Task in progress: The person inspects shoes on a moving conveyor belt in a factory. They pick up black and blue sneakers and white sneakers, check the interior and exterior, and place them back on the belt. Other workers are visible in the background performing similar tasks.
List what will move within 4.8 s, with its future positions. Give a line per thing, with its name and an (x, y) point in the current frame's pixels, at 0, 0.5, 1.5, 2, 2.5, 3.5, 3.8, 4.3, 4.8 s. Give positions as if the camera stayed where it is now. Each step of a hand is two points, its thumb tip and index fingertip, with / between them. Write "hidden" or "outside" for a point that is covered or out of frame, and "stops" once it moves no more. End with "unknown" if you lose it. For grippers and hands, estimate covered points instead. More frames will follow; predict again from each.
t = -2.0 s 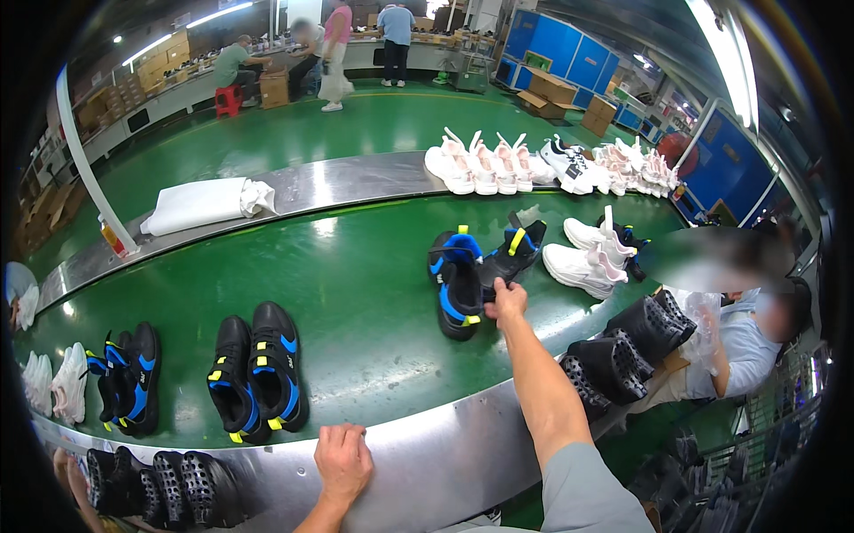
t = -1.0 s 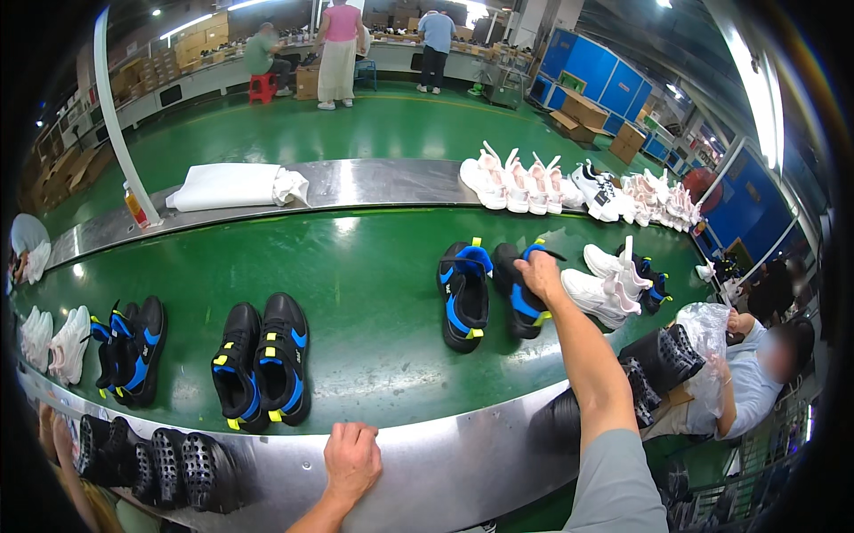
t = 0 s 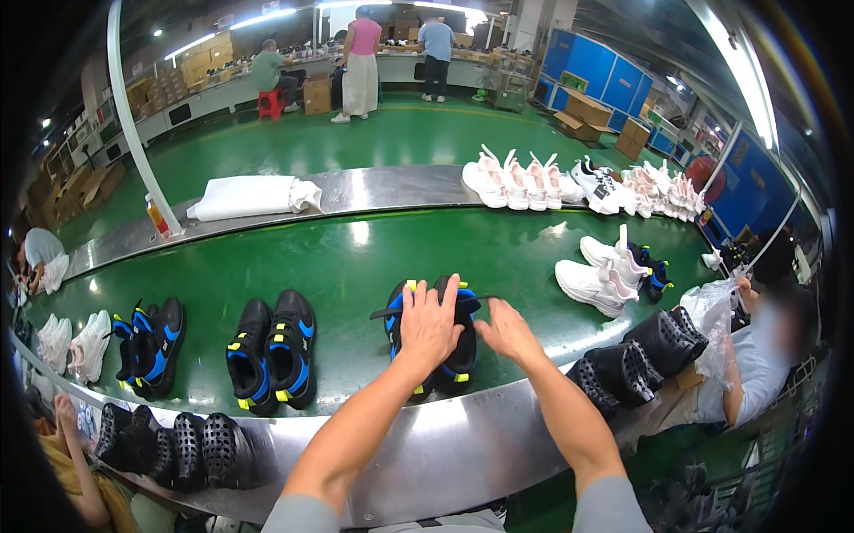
black and blue sneaker: (406, 333) (397, 355) (386, 330) (386, 330) (386, 330) (386, 330) (399, 331) (406, 338) (406, 338)
black and blue sneaker: (458, 336) (438, 339) (444, 319) (444, 319) (444, 319) (434, 330) (444, 324) (460, 321) (460, 321)
black perforated shoe insert: hidden hidden (637, 370) (646, 324) (461, 342) hidden hidden hidden hidden
black perforated shoe insert: hidden hidden hidden hidden (238, 446) (238, 446) (238, 446) (238, 446) (230, 427)
left hand: (449, 322)/(441, 288) (415, 310)/(415, 308) (414, 380)/(419, 363) (501, 390)/(488, 340) (461, 334)/(435, 293) (436, 308)/(432, 293) (426, 374)/(416, 366) (286, 451)/(266, 441) (264, 461)/(220, 452)
right hand: (475, 318)/(484, 310) (443, 295)/(446, 303) (657, 358)/(670, 356) (649, 363)/(662, 351) (476, 365)/(490, 378) (447, 322)/(452, 318) (450, 369)/(461, 345) (446, 376)/(447, 365) (385, 411)/(380, 393)

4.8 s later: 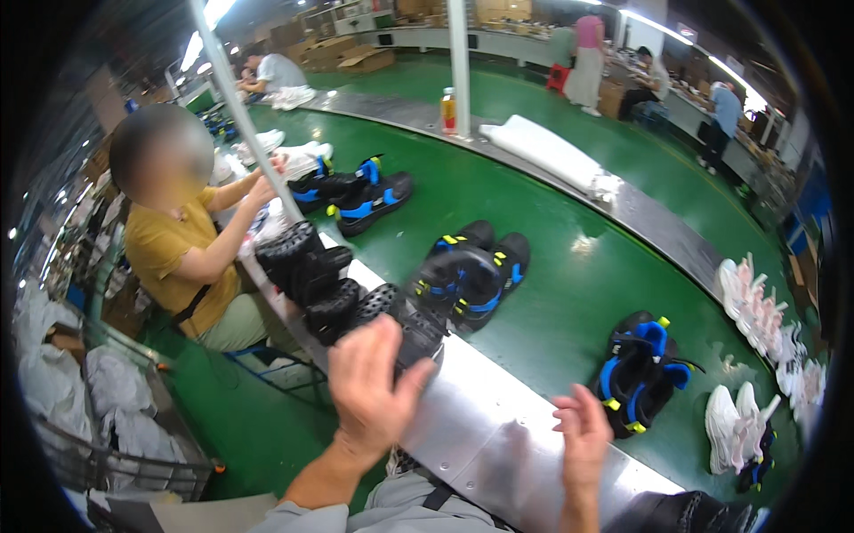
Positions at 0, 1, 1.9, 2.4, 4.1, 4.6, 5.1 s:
black and blue sneaker: (624, 362) (631, 354) (598, 357) (597, 334) (529, 309) stops
black and blue sneaker: (654, 386) (654, 386) (654, 386) (623, 374) (566, 328) stops
white sneaker: (723, 430) (723, 430) (723, 430) (723, 430) (695, 382) (675, 390) (675, 390)
white sneaker: (751, 424) (751, 424) (751, 424) (751, 424) (714, 403) (686, 405) (686, 405)
black perforated shoe insert: (424, 317) (626, 401) hidden hidden hidden hidden hidden
left hand: (431, 369)/(402, 332) (642, 341)/(639, 313) (625, 326)/(626, 317) (586, 390)/(595, 381) (585, 448)/(589, 448) (582, 444)/(586, 443) (586, 441)/(590, 442)
right hand: (564, 408)/(567, 390) (628, 418)/(624, 436) (611, 356)/(611, 365) (630, 380)/(637, 378) (708, 393)/(713, 397) (731, 402)/(728, 407) outside

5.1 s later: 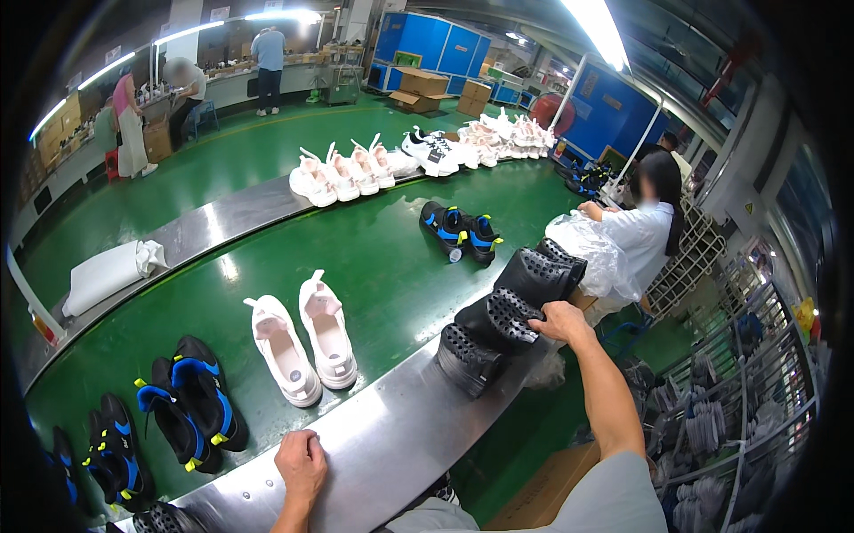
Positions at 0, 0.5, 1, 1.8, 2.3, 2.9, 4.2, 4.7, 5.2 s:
white sneaker: (284, 350) (284, 350) (284, 350) (284, 350) (273, 348) (262, 365) (264, 342) (278, 357) (272, 356)
white sneaker: (328, 333) (328, 333) (328, 333) (320, 342) (321, 323) (312, 322) stops
black perforated shoe insert: (511, 316) (402, 351) (356, 349) hidden hidden hidden hidden hidden hidden
black perforated shoe insert: hidden hidden hidden hidden outside outside (321, 373) (287, 342) hidden
left hand: (311, 440)/(312, 438) (369, 408)/(321, 343) (305, 314)/(278, 290) (305, 315)/(302, 315) (321, 386)/(315, 377) outside (282, 342)/(259, 335) (271, 324)/(267, 322) (273, 350)/(252, 333)
right hand: (529, 324)/(547, 318) (445, 377)/(449, 348) (364, 357)/(386, 378) (311, 337)/(313, 337) (341, 365)/(341, 343) (293, 413)/(294, 411) (323, 394)/(344, 393) (285, 356)/(298, 347) (292, 351)/(289, 340)

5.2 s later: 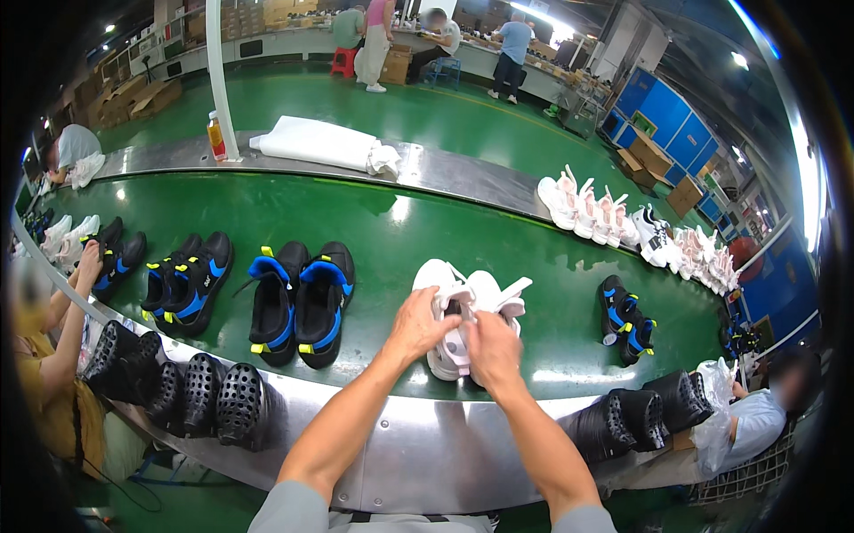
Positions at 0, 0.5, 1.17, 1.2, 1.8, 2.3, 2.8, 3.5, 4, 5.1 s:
white sneaker: (443, 320) (447, 332) (441, 335) (441, 336) (442, 335) (441, 332) (440, 336) (440, 395) (433, 423) (408, 406)
white sneaker: (494, 309) (501, 329) stops
left hand: (449, 317)/(439, 288) (431, 336)/(440, 307) (414, 339)/(421, 320) (415, 338)/(418, 318) (443, 342)/(446, 319) (441, 355)/(444, 352) (425, 343)/(425, 325) (398, 394)/(428, 367) (409, 409)/(440, 393) (377, 422)/(372, 392)
right hand: (467, 330)/(471, 318) (517, 376)/(517, 359) (448, 329)/(438, 322) (445, 332)/(435, 324) (462, 310)/(458, 314) (478, 301)/(465, 316) (468, 299)/(460, 290) (462, 396)/(461, 400) (443, 415)/(446, 418) (427, 388)/(441, 389)

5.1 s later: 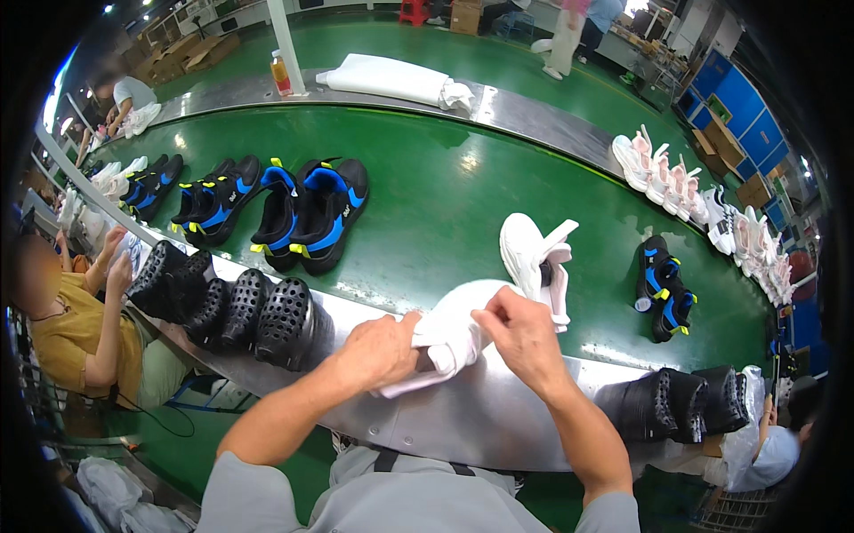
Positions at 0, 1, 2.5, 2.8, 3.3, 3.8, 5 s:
white sneaker: (450, 336) (441, 250) (424, 246) (424, 246) (424, 246) (424, 246) (404, 235)
white sneaker: (535, 270) (535, 270) (498, 264) (502, 262) (499, 278) (500, 272) (468, 256)
left hand: (414, 352)/(416, 319) (450, 246)/(427, 234) (502, 291)/(511, 283) (508, 317)/(502, 310) (486, 299)/(473, 302) (487, 295)/(474, 297) (381, 264)/(390, 246)
right hand: (474, 319)/(488, 323) (525, 293)/(547, 274) (511, 289)/(512, 301) (552, 265)/(537, 285) (528, 250)/(534, 269) (501, 280)/(498, 297) (465, 268)/(466, 268)

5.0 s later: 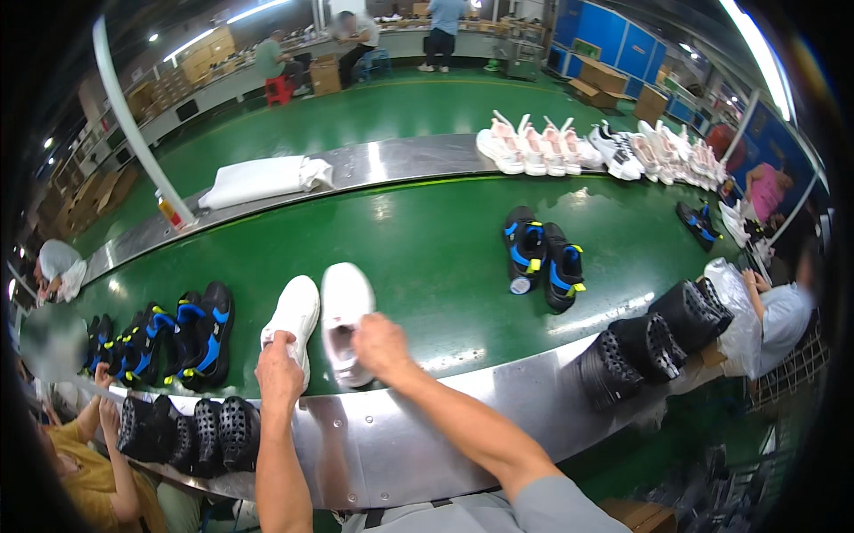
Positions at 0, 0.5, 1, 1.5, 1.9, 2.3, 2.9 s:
white sneaker: (348, 324) (323, 323) stops
small black and blue sneaker: (523, 248) (522, 245) (489, 280) (448, 290) (417, 290) stops
small black and blue sneaker: (562, 268) (562, 254) (527, 276) (492, 295) (456, 290) stops
left hand: (287, 358)/(289, 340) (367, 395)/(373, 387) (381, 397)/(387, 395) (488, 341)/(467, 312) (418, 330)/(405, 312) (413, 370)/(413, 367) (400, 365)/(402, 367)
right hand: (359, 333)/(363, 331) (517, 271)/(534, 253) (492, 311)/(506, 296) (513, 311)/(522, 308) (493, 309)/(496, 307) (499, 332)/(499, 332) (485, 329)/(492, 327)

